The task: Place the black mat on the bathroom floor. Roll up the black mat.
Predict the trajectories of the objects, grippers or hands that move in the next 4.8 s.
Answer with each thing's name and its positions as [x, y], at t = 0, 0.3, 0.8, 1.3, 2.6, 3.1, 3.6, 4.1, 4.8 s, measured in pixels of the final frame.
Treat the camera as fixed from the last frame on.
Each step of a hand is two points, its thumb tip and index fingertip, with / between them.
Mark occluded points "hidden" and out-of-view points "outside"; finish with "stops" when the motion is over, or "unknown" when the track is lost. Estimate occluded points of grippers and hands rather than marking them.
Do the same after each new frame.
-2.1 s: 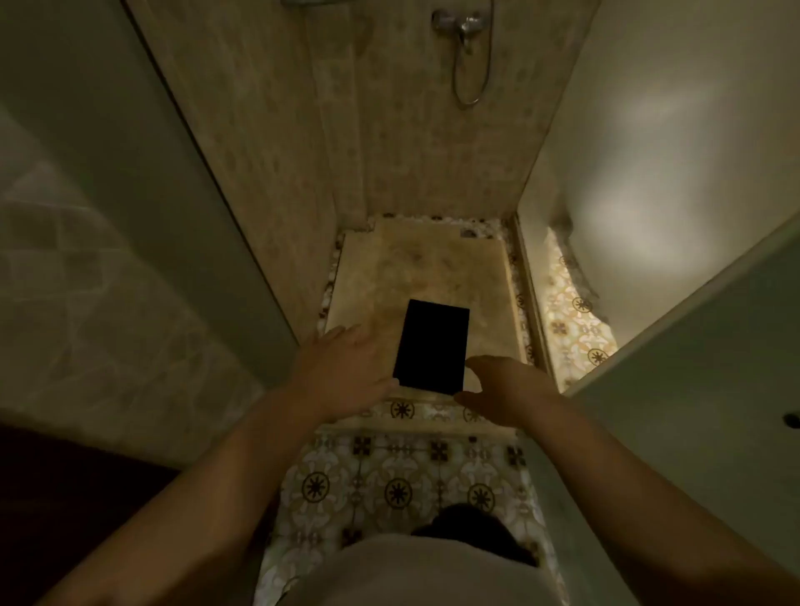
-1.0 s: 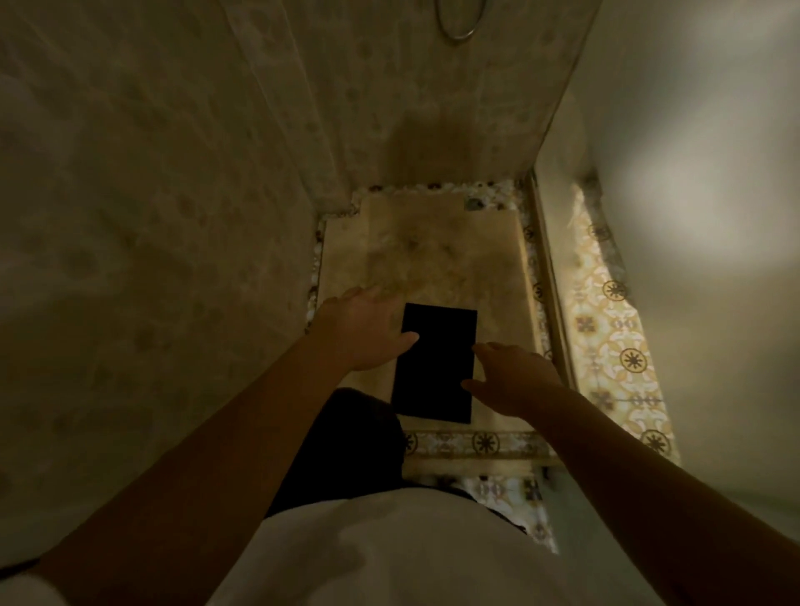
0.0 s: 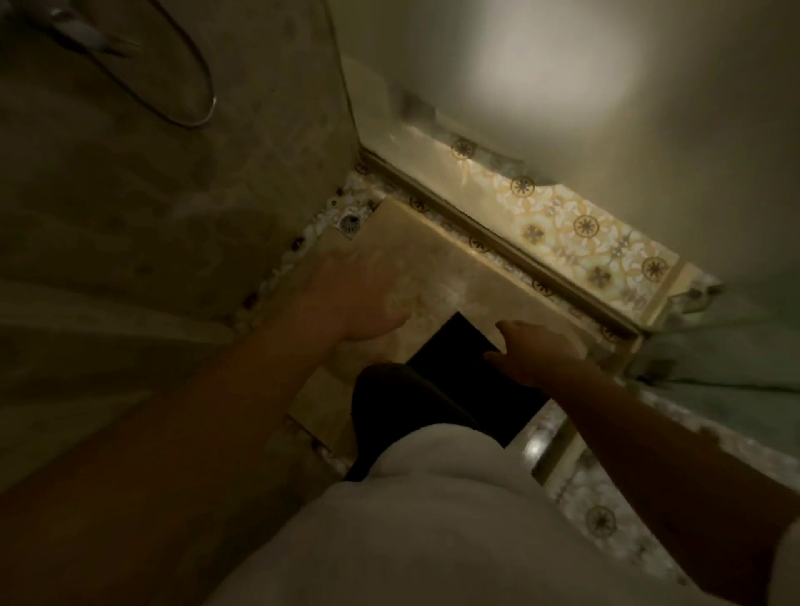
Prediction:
left hand: [410, 309]/[401, 254] [395, 248]/[413, 200] [440, 238]/[490, 225] [415, 277]/[469, 297] [437, 324]/[449, 327] [440, 336]/[445, 346] [445, 338]/[445, 341] [446, 342]/[447, 349] [447, 339]/[450, 349]
right hand: [482, 354]/[498, 325] [466, 336]/[483, 324] [443, 326]/[472, 334] [388, 327]/[413, 352] [420, 343]/[423, 362] [420, 347]/[431, 358] [426, 358]/[426, 360] [429, 365]/[429, 375] [423, 368]/[430, 370]

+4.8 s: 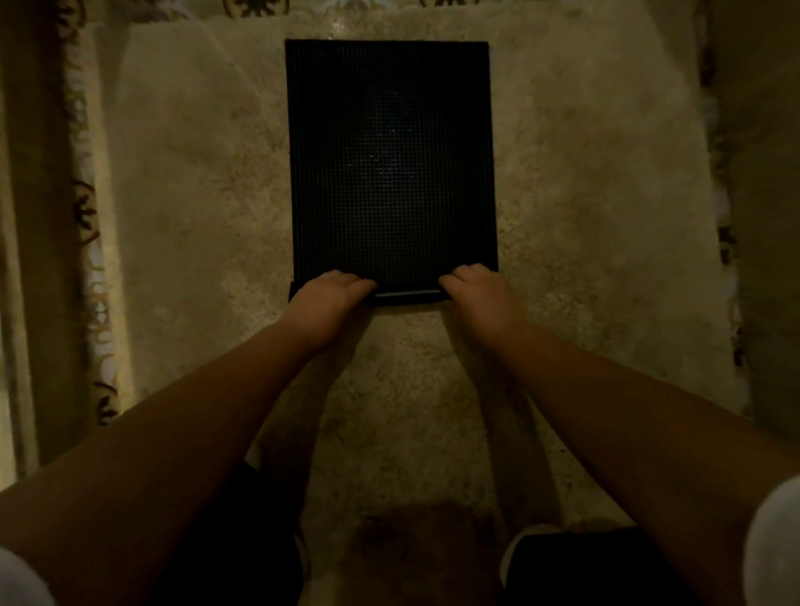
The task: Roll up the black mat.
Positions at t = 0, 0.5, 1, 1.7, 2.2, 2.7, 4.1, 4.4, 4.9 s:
left hand: [355, 304]/[372, 281] [361, 297]/[365, 282] [362, 293]/[363, 275] [347, 290]/[359, 265] [342, 278]/[361, 243] [352, 291]/[359, 262] [357, 276]/[353, 252] [364, 284]/[358, 240] [367, 269]/[352, 239]
right hand: [454, 299]/[444, 283] [441, 299]/[442, 282] [440, 288]/[450, 278] [469, 293]/[457, 270] [459, 278]/[447, 256] [449, 275]/[447, 257] [454, 289]/[452, 258] [454, 286]/[455, 259] [474, 274]/[457, 243]

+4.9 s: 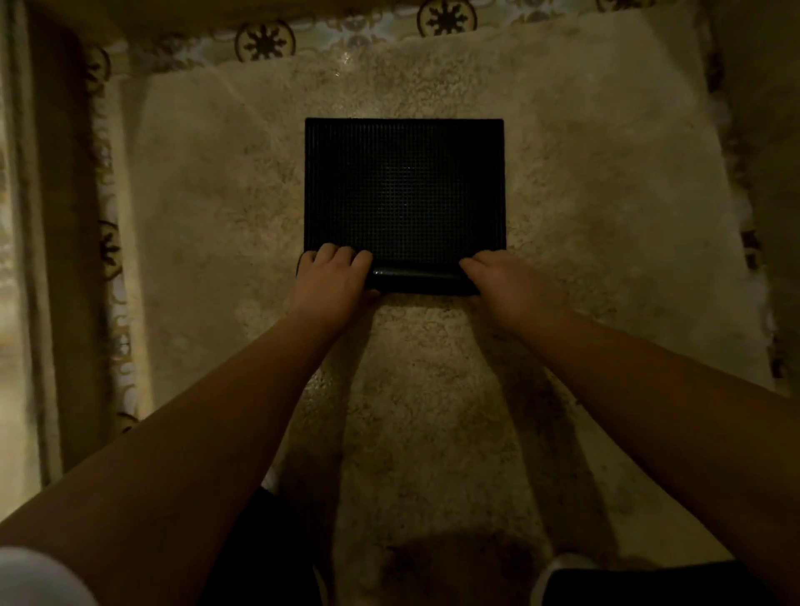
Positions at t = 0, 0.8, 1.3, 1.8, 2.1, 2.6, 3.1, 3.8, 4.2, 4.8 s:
black rubber mat: [405, 207] [401, 210] [397, 223] [397, 219] [397, 217] [403, 239] [399, 232] [400, 245] [398, 241] [401, 258]
left hand: [377, 292]/[361, 263] [356, 298]/[343, 265] [362, 292]/[351, 271] [362, 270]/[345, 253] [361, 296]/[348, 253] [377, 305]/[353, 270] [379, 294]/[353, 257] [372, 303]/[355, 264] [372, 290]/[357, 252] [374, 302]/[353, 259]
right hand: [485, 292]/[466, 261] [469, 293]/[465, 260] [468, 284]/[466, 258] [468, 291]/[469, 243] [468, 275]/[463, 244] [464, 291]/[460, 269] [485, 285]/[471, 250] [478, 287]/[465, 248] [477, 292]/[481, 245] [478, 278]/[477, 250]

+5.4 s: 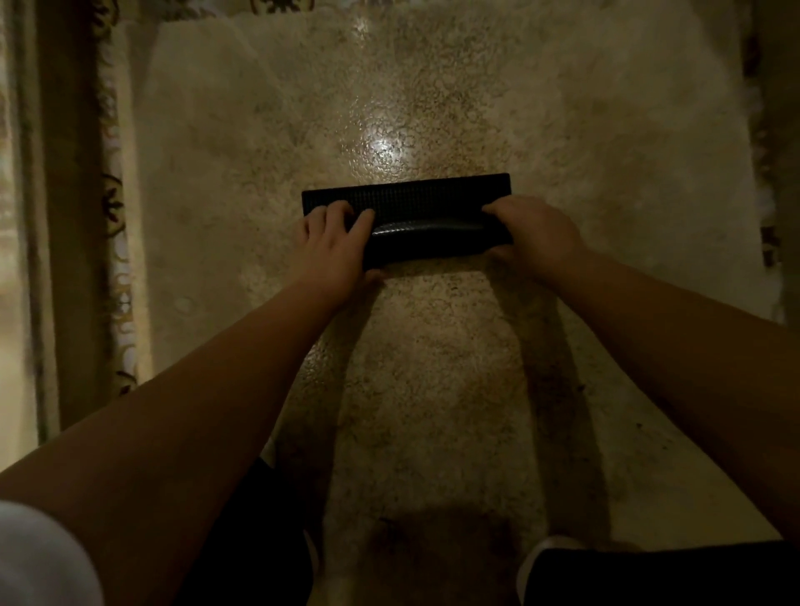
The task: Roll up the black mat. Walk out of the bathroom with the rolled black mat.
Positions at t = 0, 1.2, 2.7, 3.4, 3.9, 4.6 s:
black rubber mat: [410, 224] [416, 225] [407, 197] [383, 50] hidden hidden
left hand: [382, 272]/[364, 215] [351, 261]/[344, 199] [319, 205]/[296, 163] [180, 11]/outside unknown
right hand: [492, 252]/[488, 209] [490, 248]/[500, 208] [492, 184]/[497, 150] [548, 41]/outside unknown

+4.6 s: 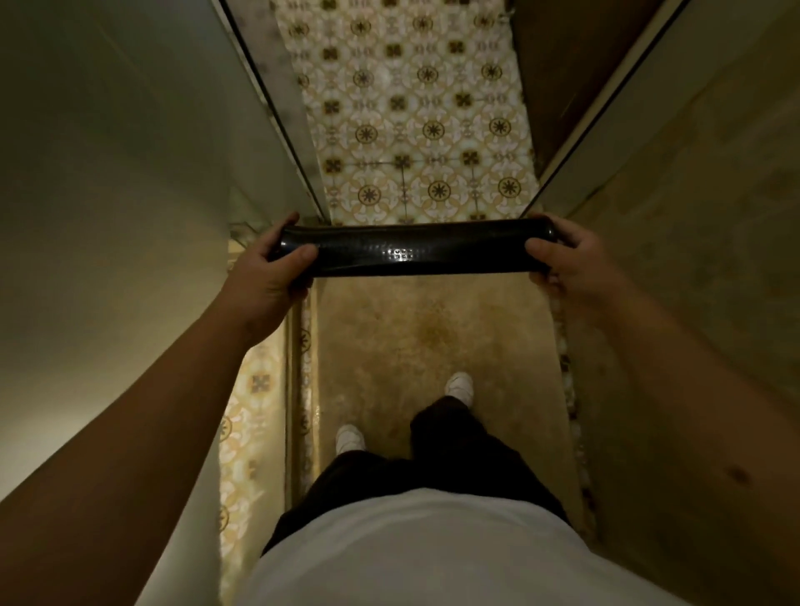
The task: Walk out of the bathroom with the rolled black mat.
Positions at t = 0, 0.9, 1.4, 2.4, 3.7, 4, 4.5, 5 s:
black rubber mat: [418, 247] [440, 18] outside outside outside outside outside outside
left hand: [312, 253]/[302, 217] [355, 16]/outside outside outside outside outside outside outside
right hand: [521, 243]/[524, 217] [540, 13]/outside outside outside outside outside outside outside

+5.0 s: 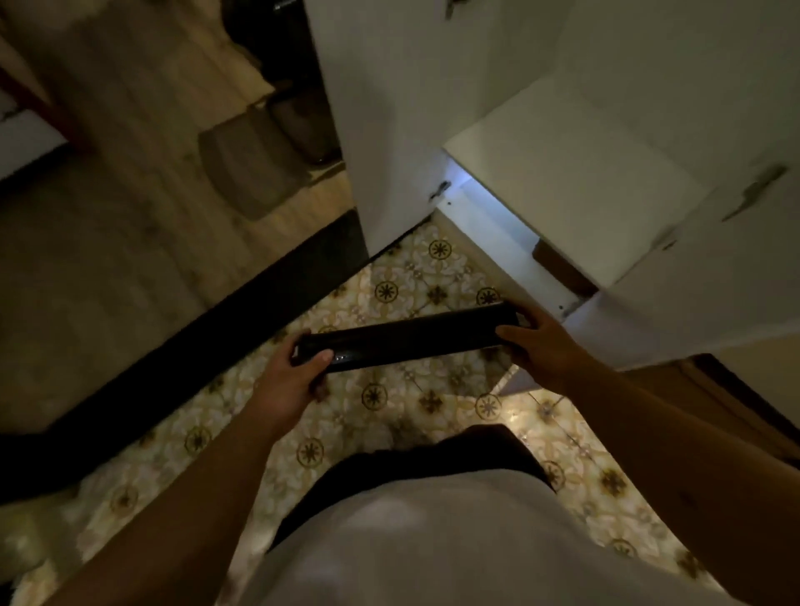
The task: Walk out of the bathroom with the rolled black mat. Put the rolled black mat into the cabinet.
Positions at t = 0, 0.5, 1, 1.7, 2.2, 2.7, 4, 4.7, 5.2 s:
black rubber mat: [408, 339] [431, 228] [464, 212] [479, 231] [472, 225] [472, 214] [466, 191] stops
left hand: [327, 352]/[315, 332] [369, 213]/[362, 202] [423, 185]/[421, 178] [451, 215]/[451, 210] [445, 217]/[443, 223] [447, 218]/[454, 228] [454, 211]/[445, 202] stops
right hand: [493, 330]/[498, 302] [505, 239]/[502, 238] [511, 240]/[514, 238] [509, 245]/[510, 243] [505, 218]/[507, 224] [453, 214]/[474, 225] [447, 214]/[469, 200] [451, 213]/[463, 197] [451, 211]/[467, 203]

